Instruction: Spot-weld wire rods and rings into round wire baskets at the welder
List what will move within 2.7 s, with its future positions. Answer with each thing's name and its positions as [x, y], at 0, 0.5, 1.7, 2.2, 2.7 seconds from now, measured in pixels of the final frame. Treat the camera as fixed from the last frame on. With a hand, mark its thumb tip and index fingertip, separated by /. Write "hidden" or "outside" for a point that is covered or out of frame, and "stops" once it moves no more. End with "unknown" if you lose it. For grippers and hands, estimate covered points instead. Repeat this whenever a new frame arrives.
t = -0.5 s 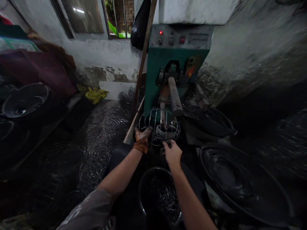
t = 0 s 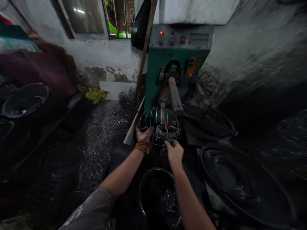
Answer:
round wire basket: [160, 126] [161, 123] [161, 120] [162, 120] [160, 124]
small bent wire piece: [167, 141] [170, 134] [170, 136] hidden hidden
right hand: [165, 139]/[166, 141] [166, 134]/[167, 136] [166, 138]/[167, 138] [156, 198]/[150, 193] [169, 161]/[168, 160]

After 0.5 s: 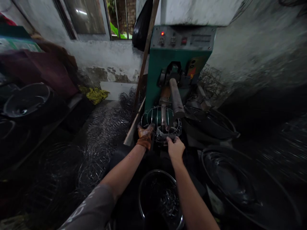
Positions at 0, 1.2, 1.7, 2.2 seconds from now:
right hand: [167, 136]/[168, 138] [166, 139]/[167, 140] [156, 201]/[150, 195] [169, 163]/[169, 163]

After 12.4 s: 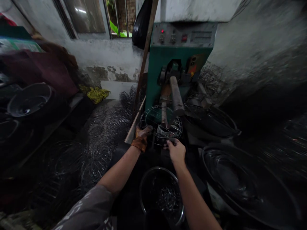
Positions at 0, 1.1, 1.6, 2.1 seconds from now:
round wire basket: [161, 125] [160, 120] stops
small bent wire piece: [169, 141] [169, 132] stops
left hand: [152, 128]/[144, 122] [151, 122]/[145, 118] [153, 119]/[147, 118] [153, 120]/[146, 119]
right hand: [166, 138]/[167, 139] [167, 133]/[166, 133] stops

